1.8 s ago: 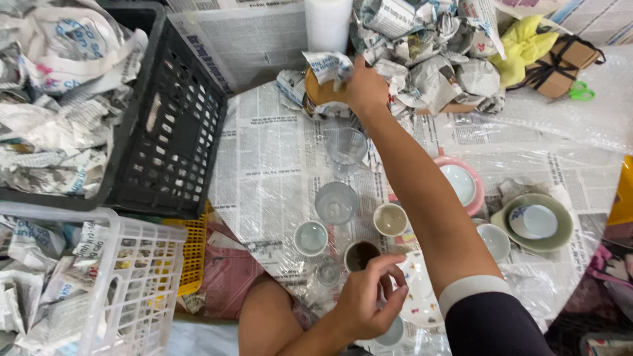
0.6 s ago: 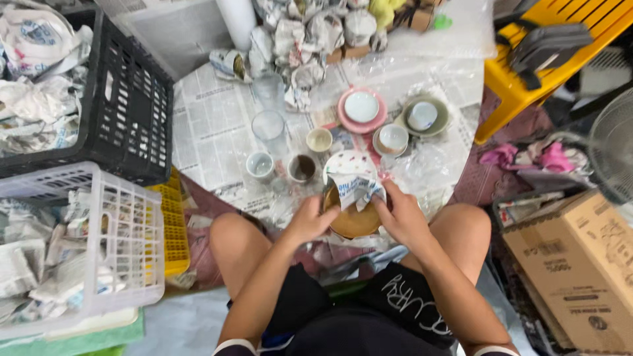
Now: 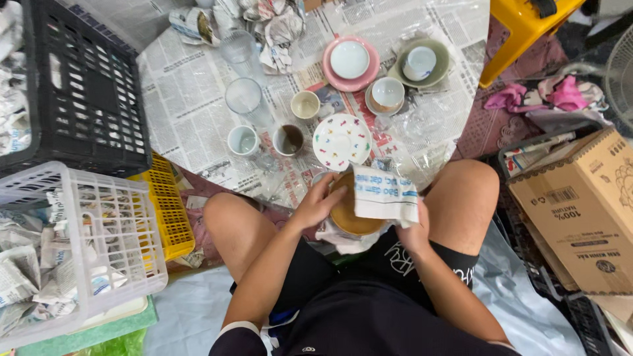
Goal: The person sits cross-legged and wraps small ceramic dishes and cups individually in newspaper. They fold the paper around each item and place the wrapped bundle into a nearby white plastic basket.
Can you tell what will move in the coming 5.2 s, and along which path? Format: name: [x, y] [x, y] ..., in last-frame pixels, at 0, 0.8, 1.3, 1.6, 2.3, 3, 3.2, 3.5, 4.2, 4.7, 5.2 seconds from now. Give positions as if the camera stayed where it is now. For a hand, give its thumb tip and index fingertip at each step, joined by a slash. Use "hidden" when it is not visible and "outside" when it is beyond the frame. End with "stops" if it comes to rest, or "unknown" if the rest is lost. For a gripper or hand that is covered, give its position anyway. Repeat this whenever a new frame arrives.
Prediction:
brown ceramic dish: [354, 208] [382, 216] [404, 213] [429, 201] [433, 164] [431, 153] stops
newspaper sheet with blue headline: [384, 198] [472, 252] [479, 255] [478, 252] [474, 250] [449, 229] [424, 226] [369, 172] [344, 151] [350, 155] [357, 145]
left hand: [344, 189]/[348, 182] [372, 199]/[374, 217] [383, 207]/[386, 209] [405, 205]/[408, 192] [425, 177]/[413, 178] [407, 203]/[409, 192] [402, 215]/[401, 172] [338, 167]/[328, 130] [311, 136]/[306, 118] [324, 135]/[322, 133] [346, 159]/[344, 145]
right hand: [403, 202]/[397, 190] [507, 235]/[487, 214] [540, 212]/[506, 193] [524, 199]/[505, 188] [513, 199]/[501, 189] [489, 209]/[480, 198] [452, 192]/[442, 183] [403, 135]/[394, 122] [370, 133]/[367, 127] [378, 123]/[377, 133] [386, 113]/[383, 126]

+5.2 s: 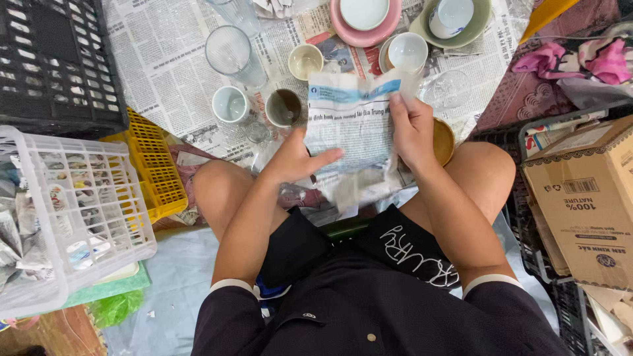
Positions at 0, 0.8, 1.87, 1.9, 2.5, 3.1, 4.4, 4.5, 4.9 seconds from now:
newspaper sheet with blue headline: [352, 133] [327, 144] [348, 134] [343, 134] [341, 129] [338, 130] [346, 124] [347, 126] [349, 130]
left hand: [337, 153]/[337, 134] [318, 132]/[321, 112] [309, 137]/[322, 114] [320, 139]/[324, 117] [317, 123]/[317, 114] [306, 116]/[308, 108] [323, 125]/[322, 117] [321, 124]/[319, 111] [316, 127]/[318, 116]
right hand: [392, 97]/[386, 112] [368, 126]/[362, 117] [367, 127]/[401, 73] [366, 128]/[401, 72] [365, 123]/[363, 112] [363, 122]/[369, 101] [372, 121]/[371, 112] [373, 119]/[372, 111] [377, 124]/[374, 109]

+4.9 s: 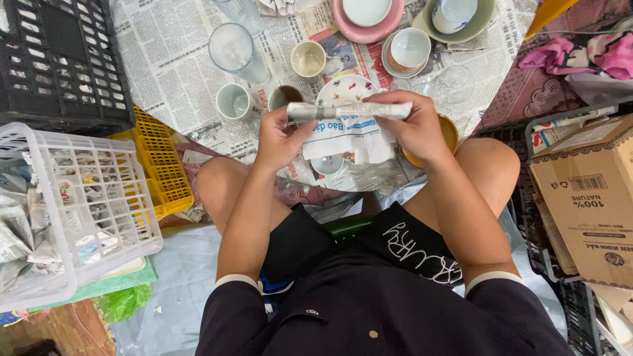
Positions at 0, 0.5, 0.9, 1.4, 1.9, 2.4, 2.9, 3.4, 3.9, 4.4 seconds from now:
newspaper sheet with blue headline: [348, 127] [353, 128] [357, 136] [351, 138] [357, 145] [346, 126] [348, 140] [348, 123] [348, 122] [345, 129]
left hand: [316, 124]/[317, 113] [313, 134]/[321, 132] [316, 166]/[329, 150] [350, 145]/[344, 132] [354, 150]/[346, 144] [342, 132]/[342, 123] [320, 132]/[335, 130] [316, 133]/[326, 114] [335, 133]/[335, 112] [315, 133]/[334, 135]
right hand: [376, 120]/[373, 104] [393, 107]/[383, 110] [384, 116]/[383, 110] [357, 130]/[362, 118] [375, 113]/[373, 106] [355, 127]/[354, 114] [370, 135]/[359, 133] [353, 132]/[356, 125] [356, 124]/[355, 119] [382, 134]/[357, 133]

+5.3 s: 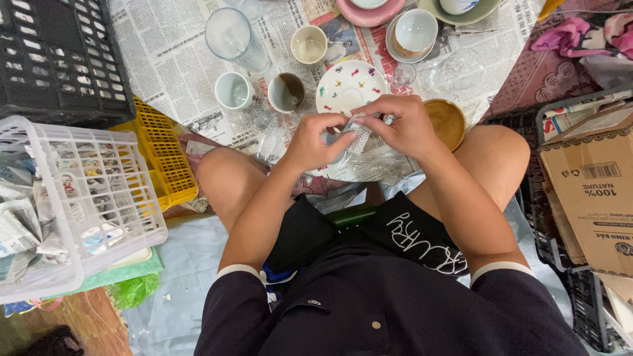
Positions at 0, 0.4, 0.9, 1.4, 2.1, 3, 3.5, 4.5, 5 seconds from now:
newspaper sheet with blue headline: [351, 131] [349, 111] [343, 121] [347, 113] [348, 117] [349, 116] [262, 195] hidden hidden
left hand: [354, 136]/[348, 129] [343, 121]/[343, 112] [329, 124]/[346, 125] [341, 115]/[340, 101] [345, 121]/[340, 116] [344, 121]/[345, 112] [257, 198]/[248, 194] [134, 268]/[89, 257] [375, 179]/[377, 158]
right hand: [360, 121]/[358, 112] [356, 120]/[359, 110] [357, 125]/[351, 112] [356, 118]/[355, 96] [358, 118]/[352, 110] [359, 109]/[348, 105] [308, 190]/[290, 159] [255, 237]/[230, 232] [440, 112]/[438, 104]

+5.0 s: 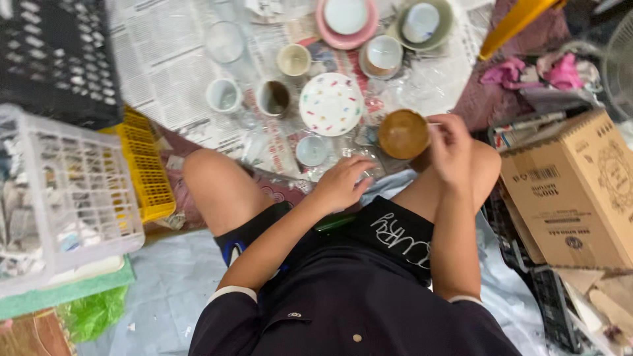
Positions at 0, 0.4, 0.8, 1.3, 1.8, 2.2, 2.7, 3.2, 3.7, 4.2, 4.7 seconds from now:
brown ceramic dish: [404, 134] [426, 142] [425, 144] [428, 145] [431, 130] stops
small newspaper scrap with colour photo: [368, 135] [366, 146] [364, 158] [361, 176] [342, 140] [345, 131] [350, 132] [349, 135] [349, 141] [356, 136] [343, 148]
left hand: [369, 180]/[372, 162] [394, 150]/[410, 128] [387, 169]/[396, 137] [374, 195]/[383, 166] [351, 143]/[350, 111] [344, 134]/[343, 122] [345, 134]/[344, 125] [339, 136]/[344, 126] [324, 131]/[336, 118] [341, 134]/[349, 121] [333, 121]/[333, 118]
right hand: [429, 125]/[428, 118] [419, 171]/[420, 150] [416, 170]/[417, 145] [443, 136]/[442, 126] [352, 137]/[345, 127] [354, 134]/[353, 126] [353, 133]/[359, 130] [351, 137]/[354, 128] [366, 129]/[360, 126] [370, 126]/[363, 119] [364, 140]/[353, 133]

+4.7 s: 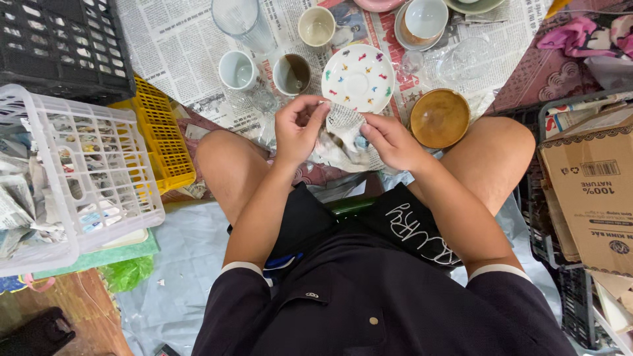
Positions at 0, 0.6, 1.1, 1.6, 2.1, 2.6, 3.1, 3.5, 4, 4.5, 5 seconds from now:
small newspaper scrap with colour photo: [343, 133] [353, 125] [356, 125] [365, 120] [381, 102] [362, 110] [347, 152] [352, 139] [330, 123] [342, 136] [337, 123]
left hand: [328, 107]/[328, 104] [340, 136]/[337, 129] [351, 146]/[342, 123] [341, 143]/[328, 114] [340, 156]/[332, 138] [336, 140]/[327, 133] [339, 128]/[350, 115] [344, 127]/[344, 116] [319, 106]/[318, 102] [329, 117]/[330, 111] [320, 100]/[315, 96]
right hand: [363, 127]/[351, 119] [369, 115]/[363, 110] [370, 123]/[369, 120] [392, 104]/[390, 108] [420, 85]/[416, 92] [398, 94]/[395, 100] [360, 130]/[358, 112] [343, 149]/[363, 105] [360, 136]/[359, 109] [359, 132]/[363, 97] [362, 119]/[369, 132]

